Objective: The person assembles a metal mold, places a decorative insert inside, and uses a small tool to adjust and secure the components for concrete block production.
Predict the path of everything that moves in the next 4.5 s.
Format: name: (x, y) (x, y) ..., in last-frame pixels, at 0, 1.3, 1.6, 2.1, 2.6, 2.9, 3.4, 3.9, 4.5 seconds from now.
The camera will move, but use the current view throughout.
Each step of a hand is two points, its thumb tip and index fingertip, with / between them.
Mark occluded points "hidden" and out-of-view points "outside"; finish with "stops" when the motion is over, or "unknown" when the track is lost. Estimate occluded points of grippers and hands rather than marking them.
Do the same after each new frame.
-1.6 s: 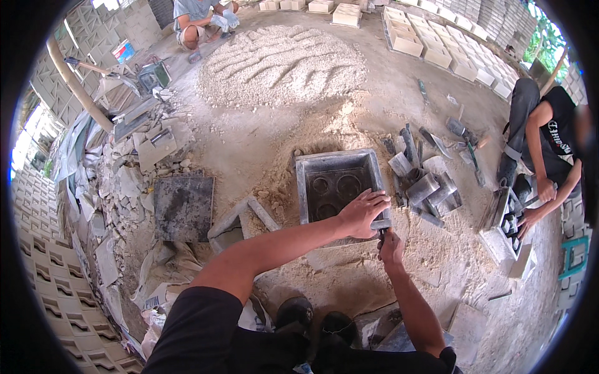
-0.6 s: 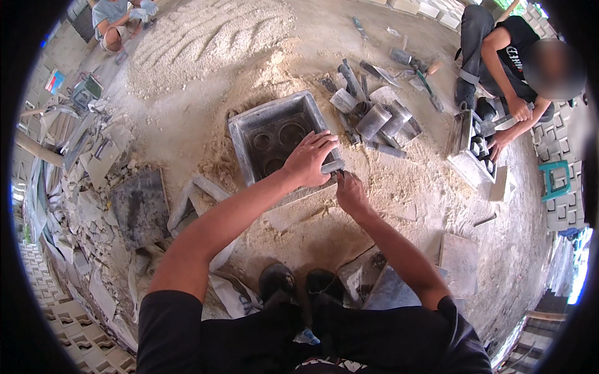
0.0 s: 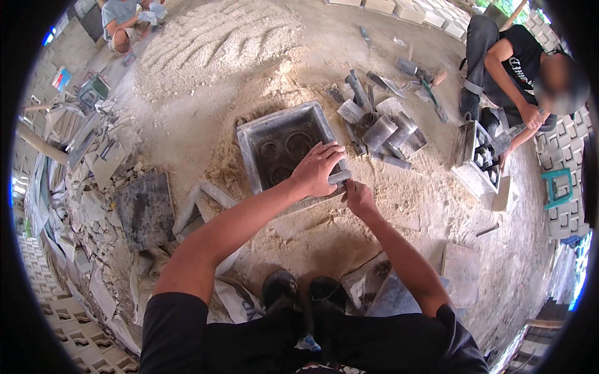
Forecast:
square metal block mold: (289, 153) (285, 156) (294, 157) (295, 156) (296, 160) (295, 164) (292, 163) (286, 164) (282, 168)
right hand: (349, 180)/(347, 190) (317, 114)/(318, 109) (258, 116)/(269, 115) (258, 117)/(268, 123) (263, 122)/(275, 124) (263, 124)/(277, 125) (265, 124)/(280, 127) (251, 156)/(265, 133) (244, 151)/(264, 140)

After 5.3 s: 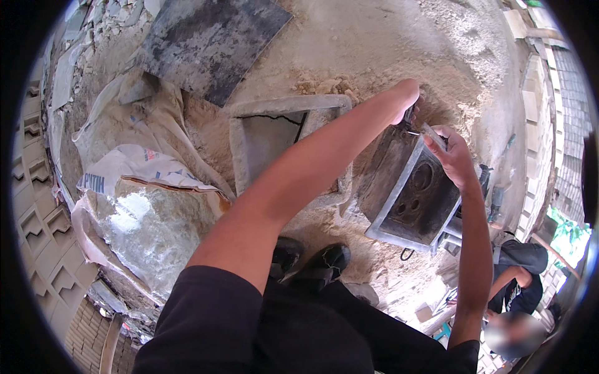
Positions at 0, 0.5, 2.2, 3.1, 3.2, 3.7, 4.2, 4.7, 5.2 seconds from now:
square metal block mold: (412, 192) (406, 195) (402, 208) (408, 213) (406, 212) (409, 213) (405, 211) (402, 209) (402, 201)
left hand: (413, 89)/(422, 102) (412, 96)/(417, 110) (414, 156)/(402, 149) (389, 178)/(372, 173) (387, 172)/(374, 176) (402, 164)/(379, 143) (431, 155)/(428, 133) (422, 104)/(406, 91) (389, 108)/(378, 104)
right hand: (425, 139)/(428, 134) (410, 165)/(420, 145) (402, 245)/(389, 242) (430, 159)/(437, 143) (414, 150)/(414, 143) (478, 183)/(471, 177) (443, 189)/(440, 180) (443, 202)/(465, 198) (427, 216)/(450, 206)

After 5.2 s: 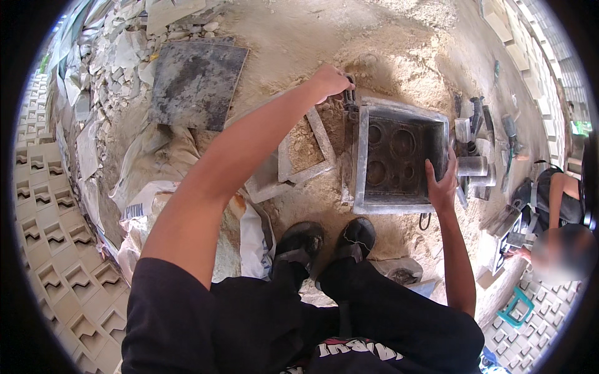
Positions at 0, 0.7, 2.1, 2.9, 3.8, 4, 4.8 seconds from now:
left hand: (354, 85)/(346, 87) (365, 82)/(366, 87) (356, 67)/(358, 81) (363, 86)/(355, 89) (370, 85)/(362, 94) (364, 73)/(363, 88) (362, 87)/(351, 87)

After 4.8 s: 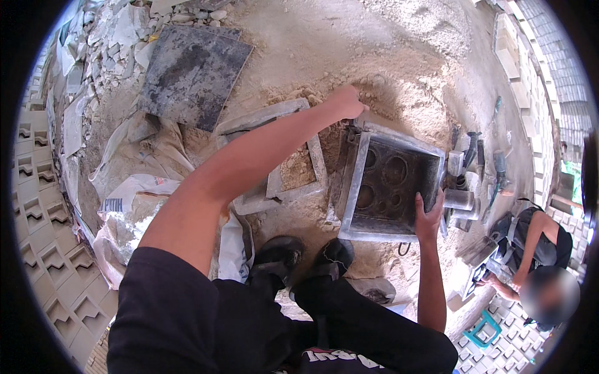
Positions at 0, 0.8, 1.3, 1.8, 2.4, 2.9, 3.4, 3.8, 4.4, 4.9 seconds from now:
square metal block mold: (390, 182) (390, 183) (389, 184) (389, 187) (385, 189) (386, 189) (377, 187) (372, 179) stops
left hand: (364, 106)/(352, 103) (369, 111)/(355, 107) (362, 97)/(366, 106) (366, 85)/(367, 110) (361, 104)/(356, 108) (358, 113)/(359, 109) (366, 97)/(355, 102) (358, 89)/(351, 95) (355, 89)/(346, 99) (352, 86)/(349, 98)
right hand: (419, 194)/(437, 185) (419, 195)/(438, 186) (420, 194)/(438, 185) (419, 196)/(437, 186) (415, 199)/(433, 188) (416, 198)/(433, 186) (441, 215)/(420, 211) (390, 242)/(383, 242) (392, 228)/(384, 228) (387, 227)/(388, 229)

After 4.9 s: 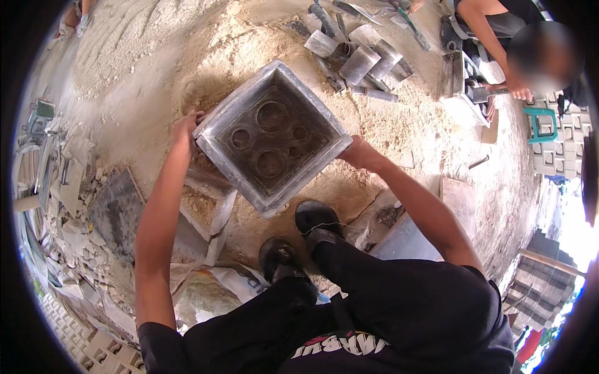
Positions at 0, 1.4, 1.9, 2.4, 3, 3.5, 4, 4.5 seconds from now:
left hand: (193, 107)/(204, 113) (203, 101)/(205, 114) (198, 95)/(202, 110) (200, 105)/(197, 110) (203, 117)/(203, 111) (199, 118)/(196, 114) (204, 102)/(200, 113) (206, 100)/(207, 109)
right hand: (333, 153)/(340, 152) (345, 148)/(348, 144) (344, 153)/(341, 147) (341, 151)/(336, 149) (344, 159)/(350, 143) (337, 156)/(338, 153) (339, 153)/(345, 151) (341, 155)/(345, 145)

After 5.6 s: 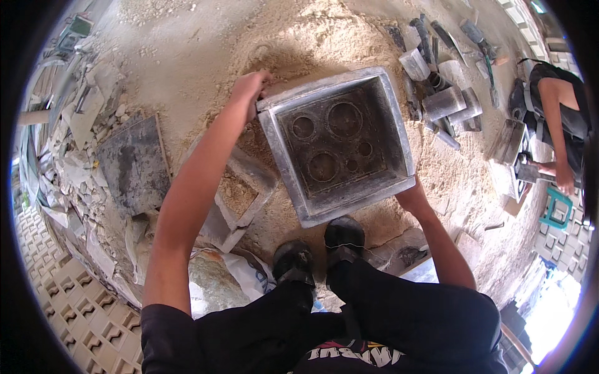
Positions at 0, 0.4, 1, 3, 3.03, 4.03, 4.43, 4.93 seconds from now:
left hand: (269, 73)/(270, 80) (277, 77)/(274, 85) (272, 69)/(275, 84) (268, 109)/(267, 99) (269, 109)/(267, 100) (252, 59)/(265, 87) (252, 60)/(268, 84) (333, 87)/(311, 77)

